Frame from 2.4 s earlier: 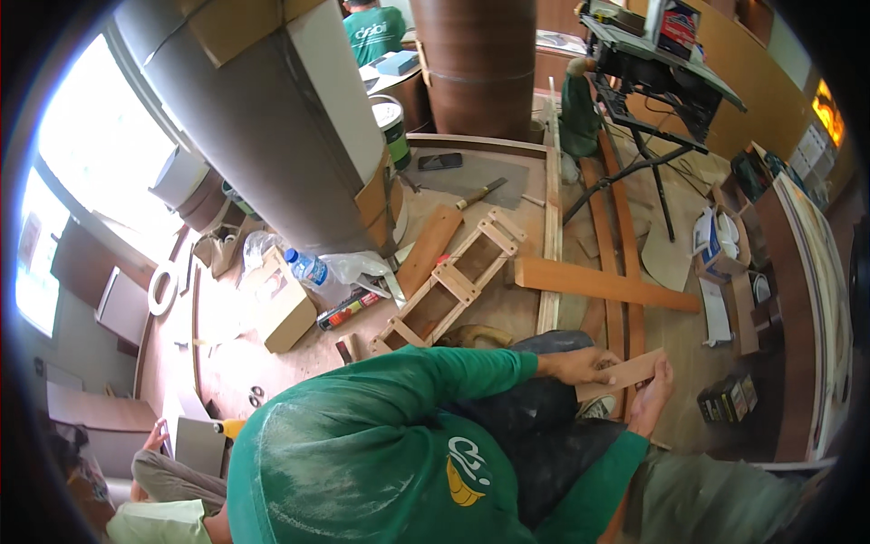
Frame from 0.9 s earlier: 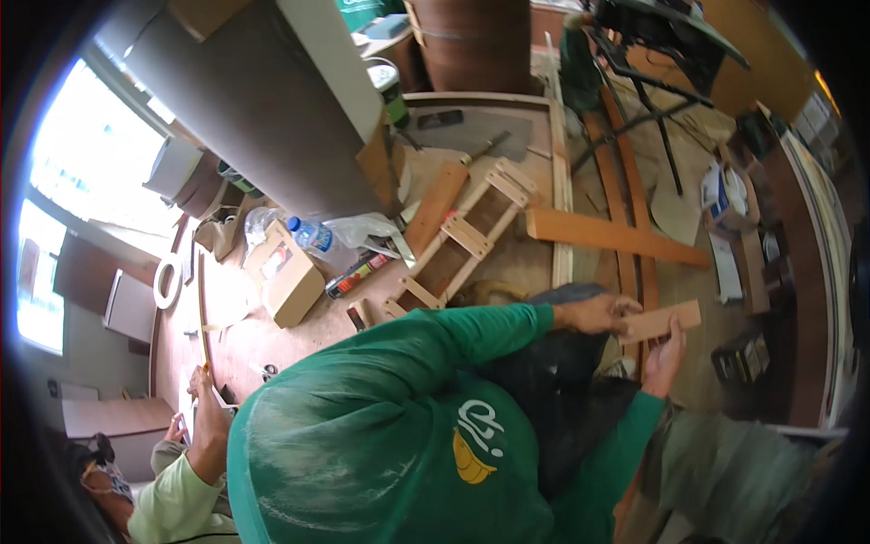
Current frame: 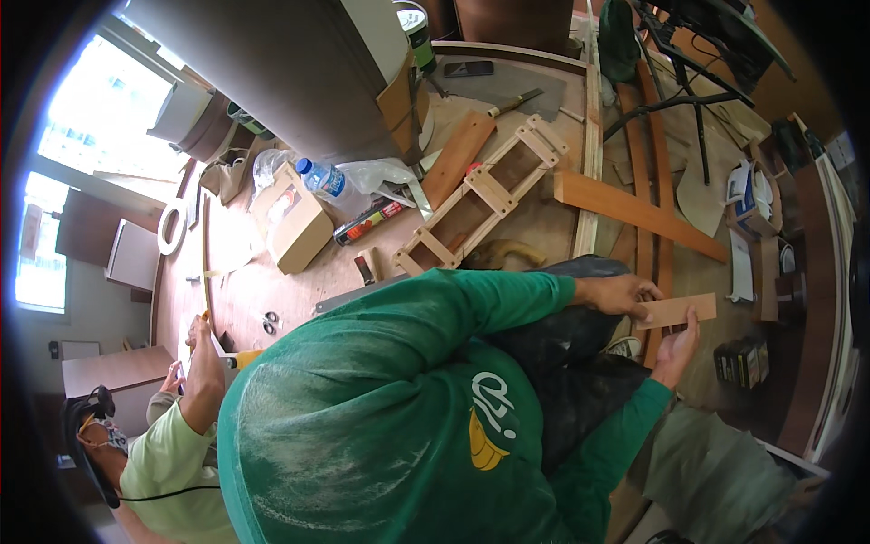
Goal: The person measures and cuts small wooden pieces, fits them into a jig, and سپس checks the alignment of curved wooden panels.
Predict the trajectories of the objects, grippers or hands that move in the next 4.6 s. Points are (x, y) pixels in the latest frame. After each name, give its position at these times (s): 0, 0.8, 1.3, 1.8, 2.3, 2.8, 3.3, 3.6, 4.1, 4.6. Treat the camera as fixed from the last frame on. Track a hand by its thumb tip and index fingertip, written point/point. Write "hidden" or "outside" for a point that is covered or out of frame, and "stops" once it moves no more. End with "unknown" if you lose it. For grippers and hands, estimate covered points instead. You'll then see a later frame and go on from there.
short flat light wooden slat: (676, 311) (676, 312) (679, 225) (462, 127) hidden hidden hidden hidden (470, 126) (470, 126)
long curved orange wooden plank: (642, 215) (642, 215) (642, 215) (642, 215) (642, 215) (636, 210) (656, 236) (648, 257) (597, 244) (628, 225)
small wooden block: (571, 116) (571, 116) (571, 116) (571, 116) (571, 116) (567, 115) (559, 113) (549, 148) (555, 199) (529, 196)
left hand: (650, 322)/(659, 303) (650, 322)/(661, 305) (641, 237)/(648, 212) (448, 143)/(445, 125) (580, 150)/(574, 137) (571, 142)/(569, 129) (587, 131)/(588, 93) (579, 172)/(578, 121) (558, 177)/(567, 192) (535, 214)/(537, 179)
right hand: (696, 307)/(690, 303) (694, 308)/(689, 304) (682, 295)/(667, 282) (636, 269)/(638, 263) (607, 236)/(615, 228) (632, 217)/(624, 235) (654, 237)/(648, 230) (635, 272)/(628, 264) (606, 238)/(597, 238) (645, 228)/(643, 210)

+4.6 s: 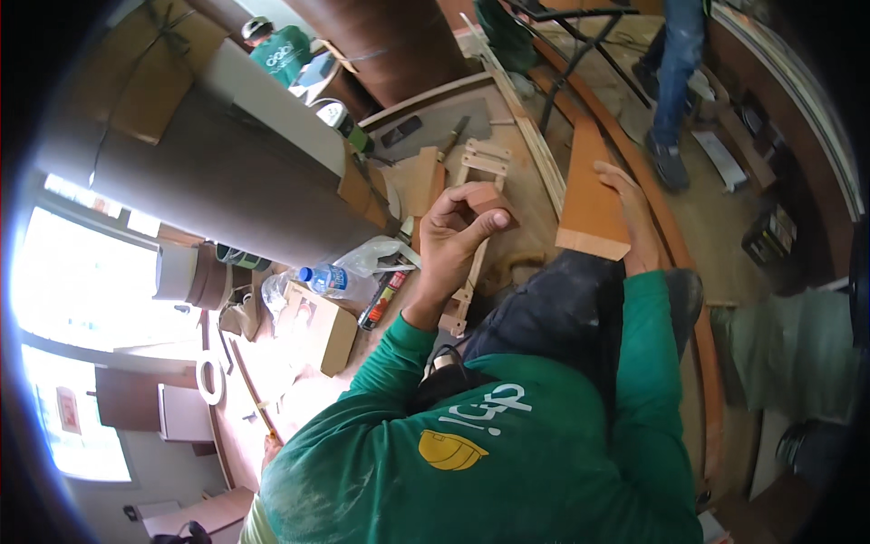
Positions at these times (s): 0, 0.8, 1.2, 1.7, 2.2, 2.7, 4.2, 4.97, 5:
long curved orange wooden plank: (590, 184) (582, 96) (635, 205) (631, 206) (626, 220) (624, 224) (621, 213) stops
ladder-like wooden jig: (476, 184) (476, 184) (476, 184) (468, 226) (480, 161) (503, 149) (492, 136) stops
small wooden block: (492, 207) (449, 134) (490, 190) (522, 238) stops
hand saw with wooden handle: (505, 276) (505, 276) (505, 276) (505, 276) (505, 276) (505, 276) (505, 276) (496, 313) (498, 314)
left hand: (502, 218)/(489, 189) (436, 135)/(444, 115) (546, 204)/(532, 174) (457, 266)/(443, 238) (478, 146)/(465, 148) (482, 120)/(480, 130) (529, 252)/(525, 229) (517, 271)/(497, 238) (516, 284)/(497, 249)
right hand: (605, 177)/(597, 164) (629, 96)/(588, 96) (714, 249)/(682, 252) (699, 271)/(674, 280) (694, 273)/(668, 284) (685, 275)/(662, 285) (676, 270)/(655, 270) (687, 268)/(661, 272) (687, 267)/(661, 271)

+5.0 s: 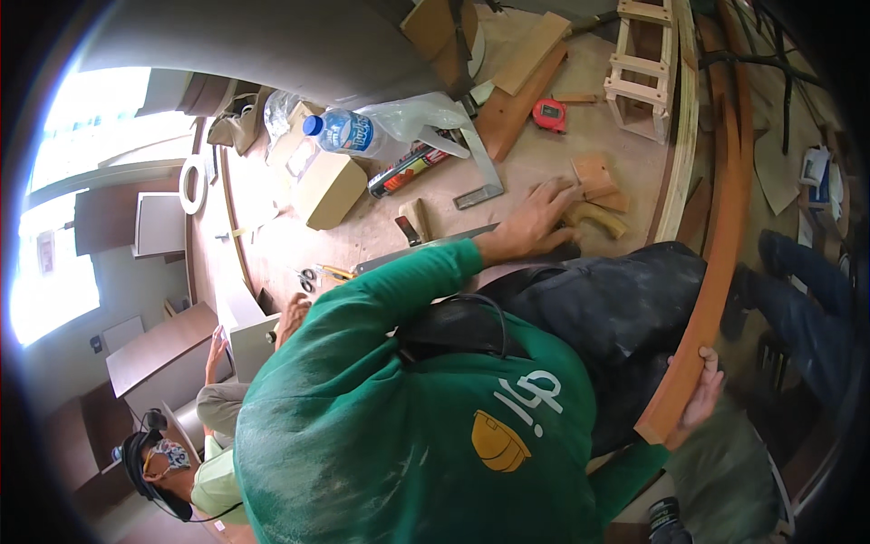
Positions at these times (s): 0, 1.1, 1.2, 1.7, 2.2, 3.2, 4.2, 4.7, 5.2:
short flat light wooden slat: (531, 53) (531, 53) (531, 53) (531, 53) (531, 53) (531, 53) (531, 53) (558, 43) (531, 32)
long curved orange wooden plank: (722, 265) (786, 312) (791, 317) (787, 378) (798, 365) (791, 311) (730, 250) (729, 270) (723, 280)
ladder-like wooden jig: (643, 64) (643, 64) (643, 64) (643, 64) (643, 64) (634, 44) (675, 74) (674, 101) (674, 101)
hand saw with wooden handle: (537, 250) (520, 190) (543, 192) (504, 207) stops
left hand: (575, 235)/(580, 184) (507, 217)/(497, 150) (536, 215)/(534, 149) (619, 221)/(632, 194) (580, 222)/(606, 198) (610, 26)/(606, 30) (698, 145)/(679, 126) (581, 73)/(538, 31) (546, 73)/(523, 34)
right hand: (723, 373)/(705, 350) (782, 449)/(787, 403) (784, 451)/(793, 403) (780, 441)/(796, 392) (788, 437)/(802, 398) (788, 421)/(794, 379) (720, 357)/(709, 334) (707, 342)/(706, 325) (700, 372)/(701, 354)

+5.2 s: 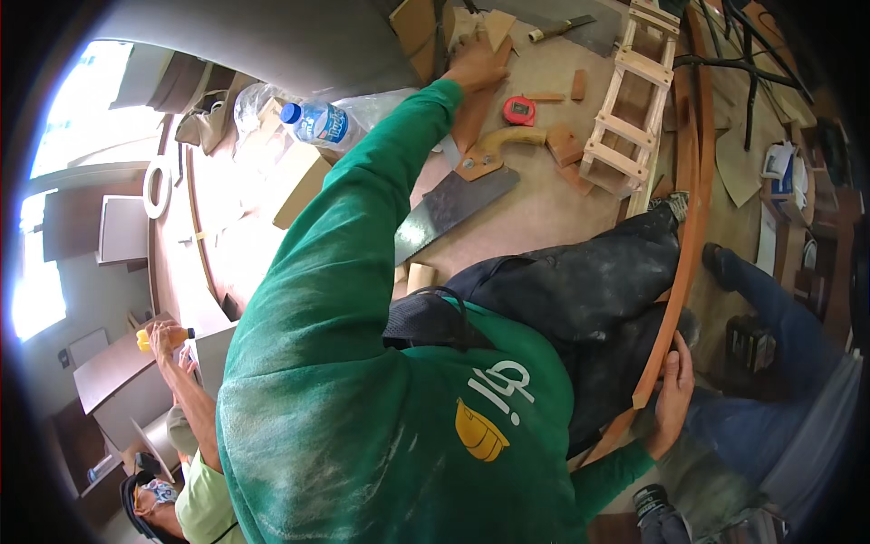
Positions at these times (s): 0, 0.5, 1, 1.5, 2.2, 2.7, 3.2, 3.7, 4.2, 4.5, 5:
short flat light wooden slat: (492, 33) (477, 47) stops
long curved orange wooden plank: (688, 258) (679, 269) (680, 267) (671, 288) (681, 257) (680, 258) (678, 248) (654, 246) stops
square wooden block with a hole: (564, 144) (566, 144) (552, 109) (532, 104) (551, 182) stops
small narrow wooden block: (578, 84) (578, 84) (578, 84) (578, 84) (578, 84) (554, 61) (621, 133) (589, 194) (582, 331) (587, 356) (580, 345)
left hand: (504, 73)/(483, 36) (558, 158)/(575, 131) (536, 113)/(545, 93) (518, 112)/(511, 91) (559, 138)/(556, 120) (562, 75)/(557, 68) (611, 123)/(611, 118) (589, 169)/(598, 172) (570, 336)/(606, 268) (572, 363)/(598, 313) (551, 346)/(567, 319)
right hand: (676, 346)/(674, 331) (689, 299)/(709, 278) (682, 300)/(701, 277) (675, 370)/(681, 354) (671, 379)/(656, 356) (655, 381)/(651, 361) (670, 338)/(681, 301) (632, 342)/(636, 315) (600, 384)/(618, 365) (583, 384)/(601, 355) (596, 374)/(598, 351)

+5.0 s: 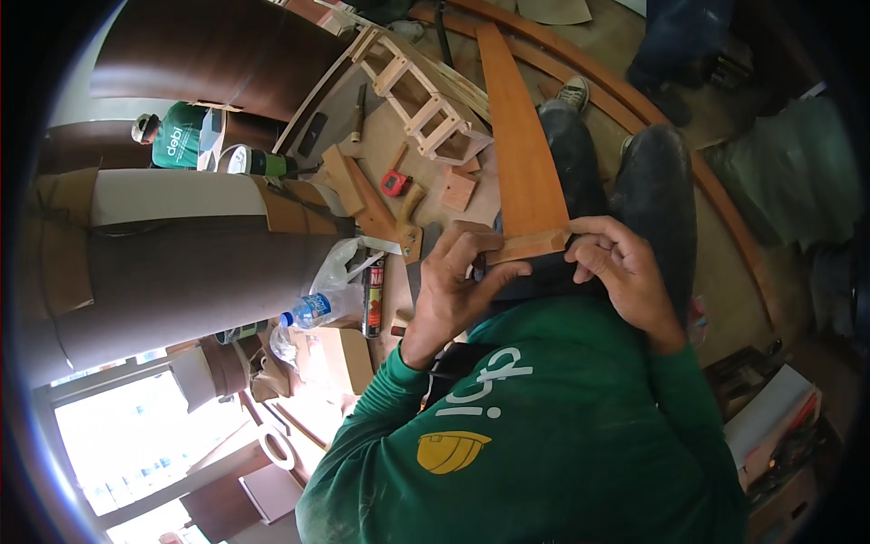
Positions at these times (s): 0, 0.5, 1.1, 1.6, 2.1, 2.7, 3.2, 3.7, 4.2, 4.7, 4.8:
long curved orange wooden plank: (519, 136) (519, 136) (519, 136) (524, 137) (546, 122) (550, 126) (547, 119) (542, 119) (538, 118) stops
ladder-like wooden jig: (417, 98) (417, 98) (417, 98) (417, 98) (417, 98) (417, 98) (417, 112) (386, 122) (399, 99) (406, 96) (406, 96)
small wooden block: (470, 165) (470, 165) (470, 165) (470, 165) (470, 165) (470, 165) (468, 190) (453, 199) stops
square wooden block with a hole: (457, 189) (457, 189) (457, 189) (457, 189) (457, 189) (478, 235) (442, 240) stops
small narrow wooden block: (527, 246) (534, 238) (540, 229) (391, 241) (463, 267) stops
left hand: (523, 272)/(501, 245) (518, 250)/(507, 228) (519, 245)/(509, 214) (395, 253)/(388, 247) (438, 149)/(421, 150) (493, 212)/(455, 180) (470, 202)/(453, 190) (424, 166)/(393, 177) (465, 107)/(428, 91) (416, 150)/(399, 141) (414, 156)/(404, 149)
right hand: (582, 246)/(572, 233) (593, 247)/(586, 232) (590, 249)/(579, 234) (567, 240)/(552, 187) (615, 209)/(595, 166) (613, 216)/(599, 171) (615, 219)/(600, 171) (610, 216)/(595, 170) (610, 213)/(602, 171) (595, 218)/(593, 173) (596, 216)/(596, 170)

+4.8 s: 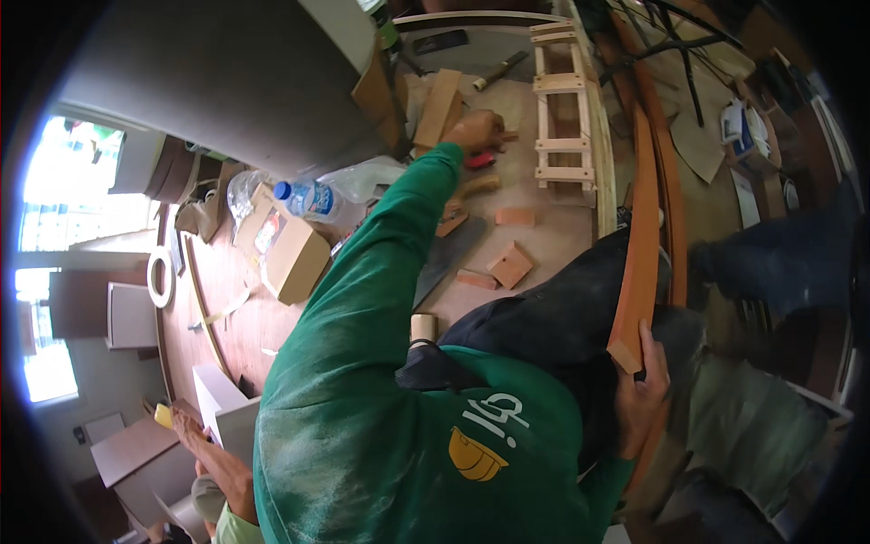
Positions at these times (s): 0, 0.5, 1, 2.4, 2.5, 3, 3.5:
long curved orange wooden plank: (642, 245) (659, 252) (656, 251) (656, 251) (656, 251) (656, 251) (662, 269)
small thin wooden strip: (506, 136) (534, 122) (653, 188) (606, 351) (609, 349) (658, 345) (700, 339)
left hand: (508, 145)/(504, 131) (537, 133)/(540, 125) (654, 226)/(661, 197) (609, 367)/(633, 345) (601, 368)/(626, 350) (643, 340)/(664, 286) (631, 331)/(645, 317)
right hand: (623, 352)/(649, 322) (631, 360)/(663, 330) (683, 378)/(705, 356) (603, 371)/(598, 361) (604, 370)/(597, 360) (646, 388)/(629, 378) (715, 359)/(692, 328)

